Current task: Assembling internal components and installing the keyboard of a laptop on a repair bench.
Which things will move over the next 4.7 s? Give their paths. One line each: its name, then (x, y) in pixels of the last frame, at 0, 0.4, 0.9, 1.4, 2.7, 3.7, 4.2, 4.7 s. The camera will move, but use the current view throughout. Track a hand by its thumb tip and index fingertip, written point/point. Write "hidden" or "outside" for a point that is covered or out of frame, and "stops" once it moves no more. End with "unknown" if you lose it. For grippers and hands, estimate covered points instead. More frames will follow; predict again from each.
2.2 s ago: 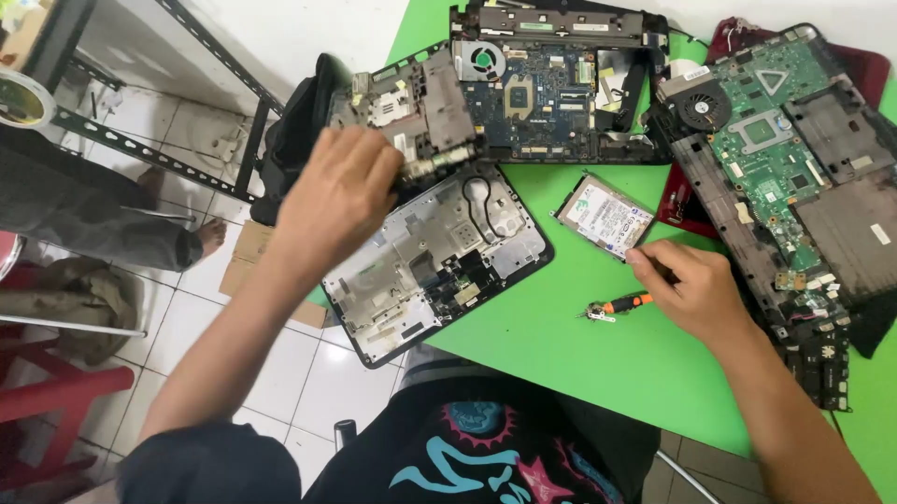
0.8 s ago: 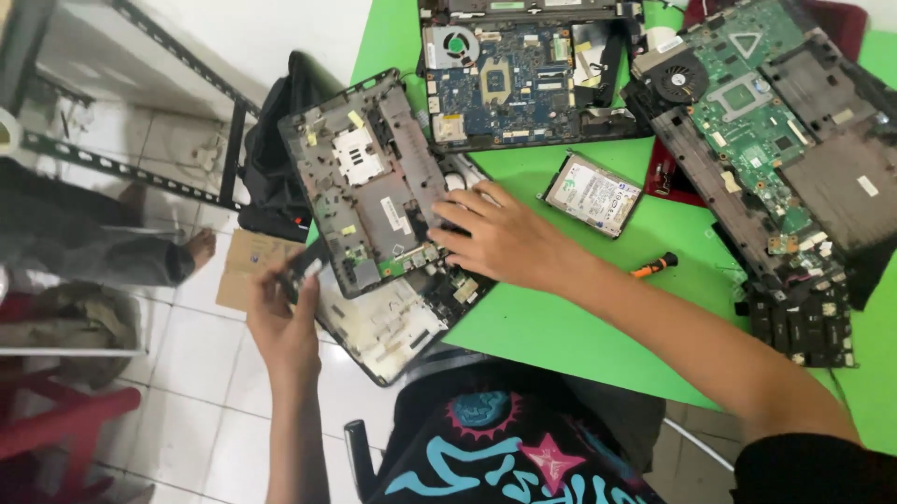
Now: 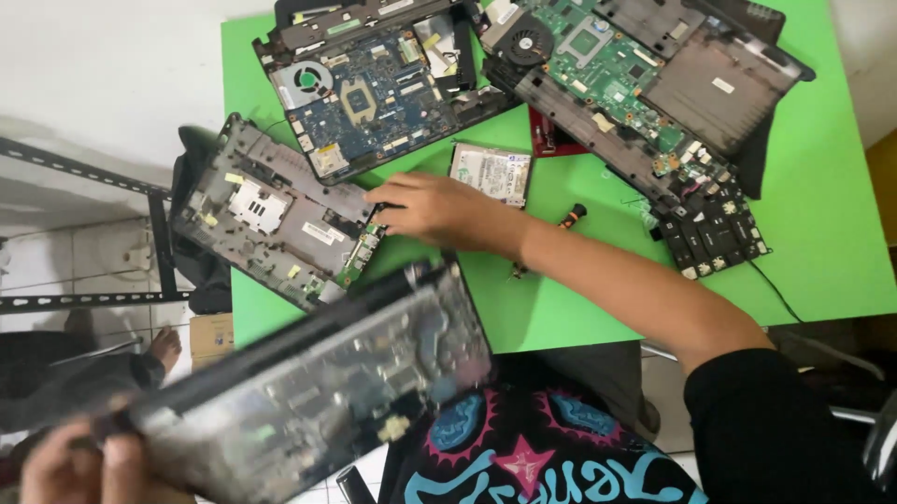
gray laptop bottom case: (285, 217) (247, 204) stops
laptop palmrest with silver underside: (308, 399) (384, 108) (425, 131) (421, 161) (412, 230) (429, 258) stops
black cloth piece: (753, 161) (753, 161) (755, 157) (818, 152) (496, 174) (522, 164) (534, 171) (529, 183)
left hand: (119, 438)/(92, 427) (201, 107)/(174, 93) (286, 121)/(270, 107) (319, 128)/(311, 92) (442, 166)/(440, 148) (457, 188)/(461, 154) (459, 196)/(455, 155) (457, 202)/(453, 156)
right hand: (389, 228)/(391, 224) (429, 296)/(397, 240) (745, 146)/(773, 152) (820, 155)/(830, 186) (496, 187)/(457, 167) (518, 157)/(507, 140) (531, 175)/(517, 152) (511, 182)/(507, 172)

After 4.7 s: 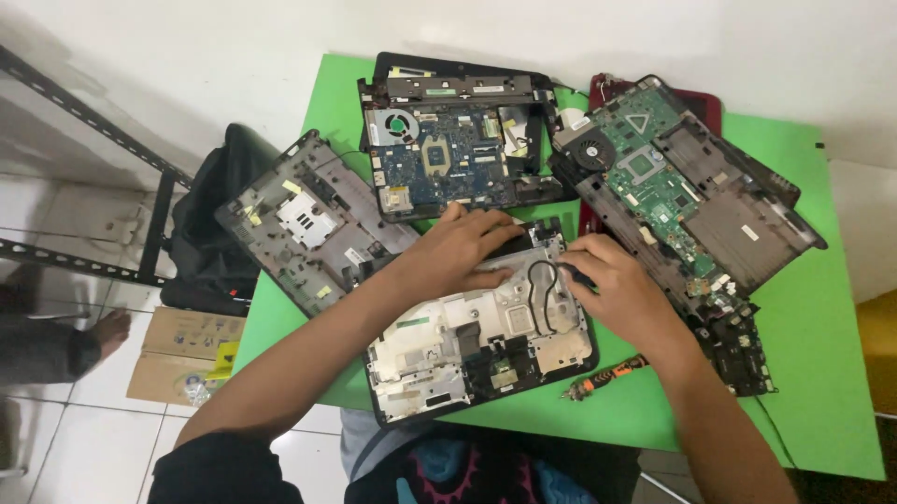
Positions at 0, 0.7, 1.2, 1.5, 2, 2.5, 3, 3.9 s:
black cloth piece: (580, 277) (565, 251) (569, 257) (571, 255) (567, 266) (574, 259) (571, 263) (571, 284)
right hand: (566, 272)/(563, 262) (561, 257)/(555, 238) (561, 253)/(557, 244) (560, 251)/(558, 241) (555, 261)/(556, 250) (560, 251)/(566, 244) (559, 256)/(555, 245) (558, 273)/(545, 264)

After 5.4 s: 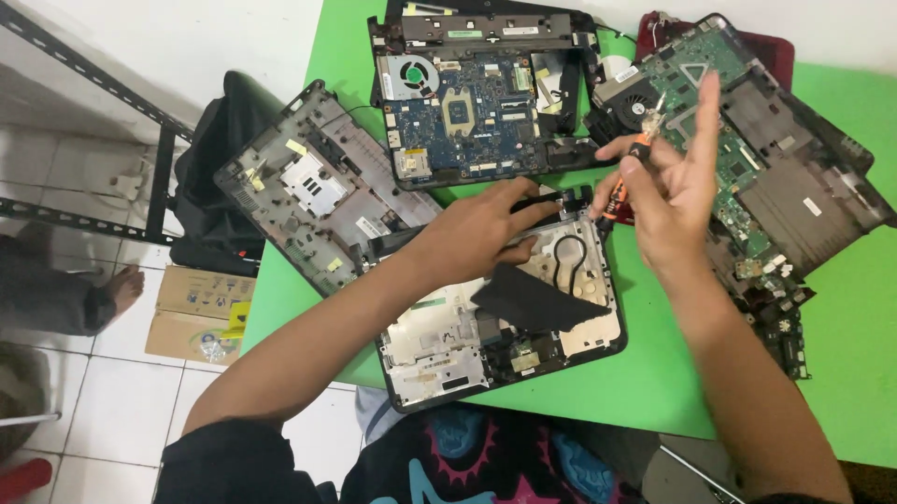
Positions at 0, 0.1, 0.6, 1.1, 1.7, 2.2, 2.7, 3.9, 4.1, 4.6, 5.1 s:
orange and black screwdriver: (628, 171) (627, 191) (654, 153) (631, 170) (632, 171) (599, 186) (587, 188) (633, 171) (630, 170) (629, 173) (621, 182)
left hand: (534, 237)/(551, 208) (535, 237)/(552, 208) (536, 239)/(553, 208) (537, 239)/(550, 206) (538, 239)/(551, 207) (555, 227)/(552, 213) (546, 211)/(546, 211) (509, 259)/(485, 256) (504, 256)/(481, 255) (518, 246)/(487, 248) (522, 246)/(494, 248)
right hand: (631, 159)/(694, 81) (634, 164)/(617, 142) (638, 166)/(617, 179) (625, 175)/(621, 168) (626, 176)/(622, 168) (602, 189)/(582, 181) (594, 186)/(573, 180) (622, 179)/(617, 167) (617, 177)/(612, 164) (615, 181)/(609, 167) (612, 189)/(604, 175)

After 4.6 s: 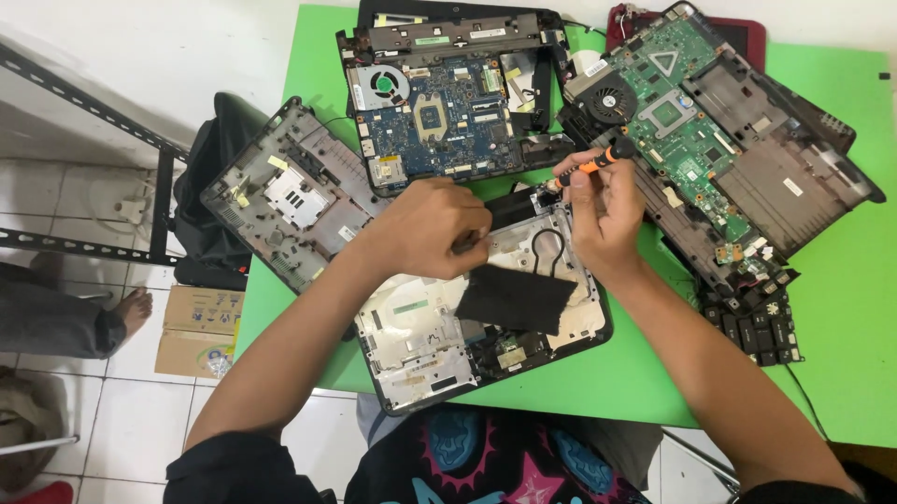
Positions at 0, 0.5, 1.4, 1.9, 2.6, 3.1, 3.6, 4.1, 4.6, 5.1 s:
laptop palmrest with silver underside: (479, 300) (477, 298) (474, 300) (475, 299) (531, 363) stops
orange and black screwdriver: (591, 165) (586, 175) (581, 177) (571, 161) (642, 239) (652, 243) (655, 246) (659, 252) (664, 261) (657, 264)
laptop hard drive: hidden hidden hidden hidden (550, 219) (528, 203) (518, 205) stops
left hand: (492, 244)/(463, 248) (497, 244)/(470, 247) (499, 246)/(471, 249) (501, 233)/(487, 225) (560, 295)/(587, 267) (540, 236)/(552, 199) (565, 293)/(568, 234) (566, 293)/(570, 235) (565, 293)/(570, 236) (649, 287)/(652, 258)
right hand: (581, 174)/(575, 160) (580, 182)/(571, 169) (572, 183)/(568, 170) (560, 173)/(566, 165) (621, 246)/(621, 237) (635, 252)/(637, 243) (636, 255)/(636, 245) (640, 260)/(637, 228) (725, 251)/(635, 274) (691, 236)/(657, 190)

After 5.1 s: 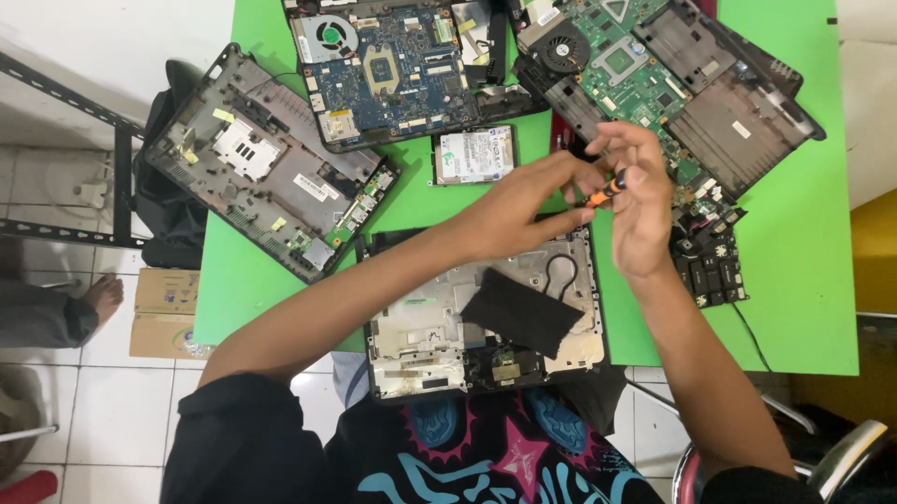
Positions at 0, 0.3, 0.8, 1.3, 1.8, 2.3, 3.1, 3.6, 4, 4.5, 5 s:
left hand: (595, 219)/(598, 191) (592, 205)/(623, 190) (589, 214)/(603, 192) (594, 222)/(600, 187) (590, 212)/(599, 193) (601, 216)/(600, 204) (598, 211)/(593, 200) (592, 224)/(574, 199) (595, 216)/(573, 201) (587, 213)/(597, 196) (593, 219)/(583, 200)
right hand: (630, 162)/(602, 124) (634, 169)/(598, 115) (610, 173)/(585, 117) (622, 169)/(590, 123) (627, 168)/(591, 119) (613, 182)/(591, 126) (629, 168)/(599, 117) (606, 182)/(586, 131) (612, 169)/(633, 94) (616, 170)/(637, 89) (615, 169)/(630, 92)

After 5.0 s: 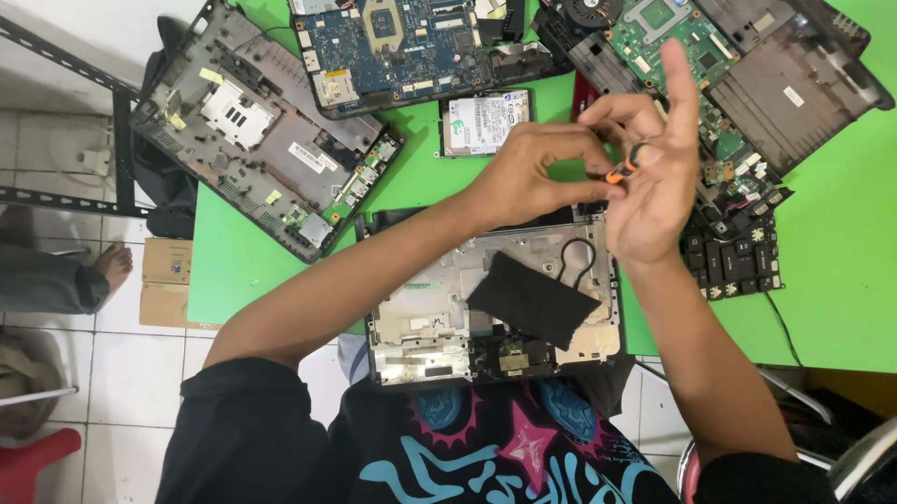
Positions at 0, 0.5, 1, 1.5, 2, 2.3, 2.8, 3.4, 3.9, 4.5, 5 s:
laptop palmrest with silver underside: (495, 294) (495, 294) (495, 294) (495, 294) (491, 293) (493, 291) (494, 292) (493, 291) (491, 292) (491, 292) (481, 267)
orange and black screwdriver: (622, 171) (618, 171) (613, 175) (608, 177) (724, 148) (697, 158) (677, 167) (674, 167) (670, 168) (676, 172) (641, 153)
left hand: (618, 200)/(607, 178) (608, 196)/(621, 180) (617, 205)/(610, 185) (605, 202)/(618, 193) (581, 206)/(592, 197) (572, 205)/(570, 202) (576, 202)/(568, 203) (585, 217)/(595, 202) (582, 220)/(597, 201) (571, 245)/(554, 183) (571, 170)/(548, 144)
right hand: (648, 143)/(671, 49) (639, 144)/(650, 47) (633, 149)/(637, 50) (624, 154)/(632, 52) (817, 123)/(740, 119) (780, 107)/(703, 119) (745, 109)/(674, 124) (734, 107)/(665, 123) (726, 106)/(660, 123) (722, 109)/(663, 131) (598, 148)/(594, 143)

